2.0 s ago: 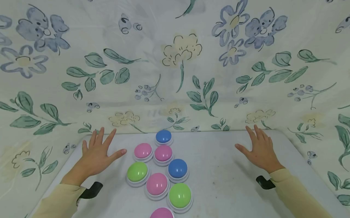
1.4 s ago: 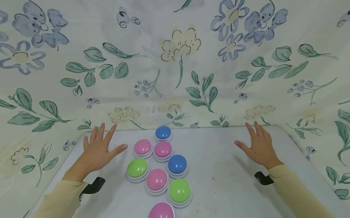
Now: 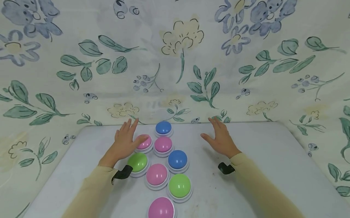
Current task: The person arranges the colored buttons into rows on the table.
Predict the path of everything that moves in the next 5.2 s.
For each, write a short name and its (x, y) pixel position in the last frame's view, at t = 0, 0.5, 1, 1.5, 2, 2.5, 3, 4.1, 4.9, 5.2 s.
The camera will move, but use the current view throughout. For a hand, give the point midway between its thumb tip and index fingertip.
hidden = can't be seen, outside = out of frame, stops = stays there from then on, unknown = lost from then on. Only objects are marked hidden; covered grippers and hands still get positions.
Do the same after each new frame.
blue dome button with white base: (164, 129) (164, 129) (164, 129) (163, 129) (164, 129) (165, 126) (169, 123) (186, 125) (205, 133) (211, 134)
left hand: (135, 127) (143, 124) (150, 124) (152, 128) (153, 128) (156, 126) (159, 122) (174, 123) (192, 130) (199, 132)
right hand: (196, 126) (174, 125) (163, 125) (159, 127) (158, 128) (160, 124) (164, 122) (180, 124) (199, 132) (205, 134)

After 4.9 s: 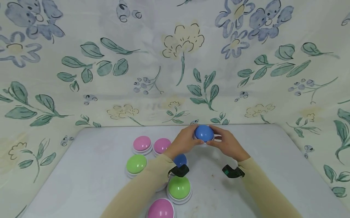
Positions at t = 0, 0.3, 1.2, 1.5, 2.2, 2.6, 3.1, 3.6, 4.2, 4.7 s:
blue dome button with white base: (204, 134) (210, 136) (222, 142) (224, 144) (227, 146) stops
left hand: (192, 132) (198, 134) (209, 139) (211, 141) (214, 143) unknown
right hand: (198, 133) (205, 135) (215, 140) (218, 143) (220, 145) (221, 146) (221, 146) (222, 144) (219, 139) (205, 140)

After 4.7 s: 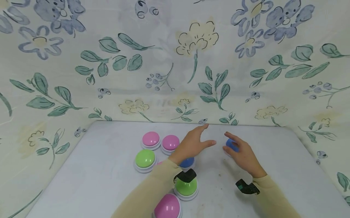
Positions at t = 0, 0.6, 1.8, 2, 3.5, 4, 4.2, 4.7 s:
blue dome button with white base: (186, 162) (186, 162) (186, 162) (186, 162) (186, 158) (189, 157) (190, 155) (194, 151)
left hand: (202, 132) (181, 133) (176, 149) (175, 151) (175, 156) (177, 154) (178, 152) (183, 148)
right hand: (214, 139) (198, 143) (180, 151) (179, 153) (178, 156) (181, 155) (183, 153) (186, 149)

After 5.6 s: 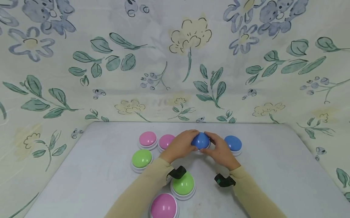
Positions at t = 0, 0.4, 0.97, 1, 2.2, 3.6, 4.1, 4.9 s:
blue dome button with white base: (201, 142) (205, 140) (210, 139) (210, 139) (212, 142) (210, 142) stops
left hand: (190, 139) (193, 138) (198, 137) (198, 137) (200, 142) (181, 132) (169, 131) (158, 131)
right hand: (193, 140) (197, 139) (202, 137) (202, 137) (204, 140) (200, 139) (191, 138) (176, 135)

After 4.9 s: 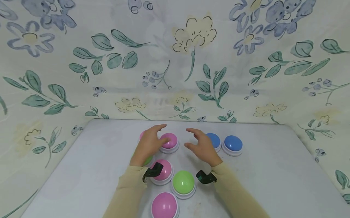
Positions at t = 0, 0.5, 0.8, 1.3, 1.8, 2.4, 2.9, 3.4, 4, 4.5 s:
pink dome button with white base: (169, 142) (169, 142) (169, 142) (169, 142) (169, 142) (169, 143) (171, 142) (174, 141) (178, 141) (183, 140)
left hand: (159, 131) (158, 133) (158, 134) (158, 136) (158, 138) (159, 140) (161, 140) (164, 139) (168, 138) (173, 138)
right hand: (177, 136) (171, 136) (169, 137) (165, 138) (164, 141) (164, 141) (166, 140) (169, 138) (172, 138) (176, 137)

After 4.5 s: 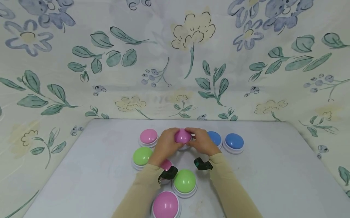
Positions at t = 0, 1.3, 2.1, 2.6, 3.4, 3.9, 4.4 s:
pink dome button with white base: (183, 138) (191, 138) (192, 139) (191, 140) stops
left hand: (173, 136) (181, 136) (182, 137) (182, 137) (169, 132) (158, 130) (147, 126)
right hand: (177, 135) (184, 136) (185, 137) (184, 136) (180, 134) (174, 133) (167, 133)

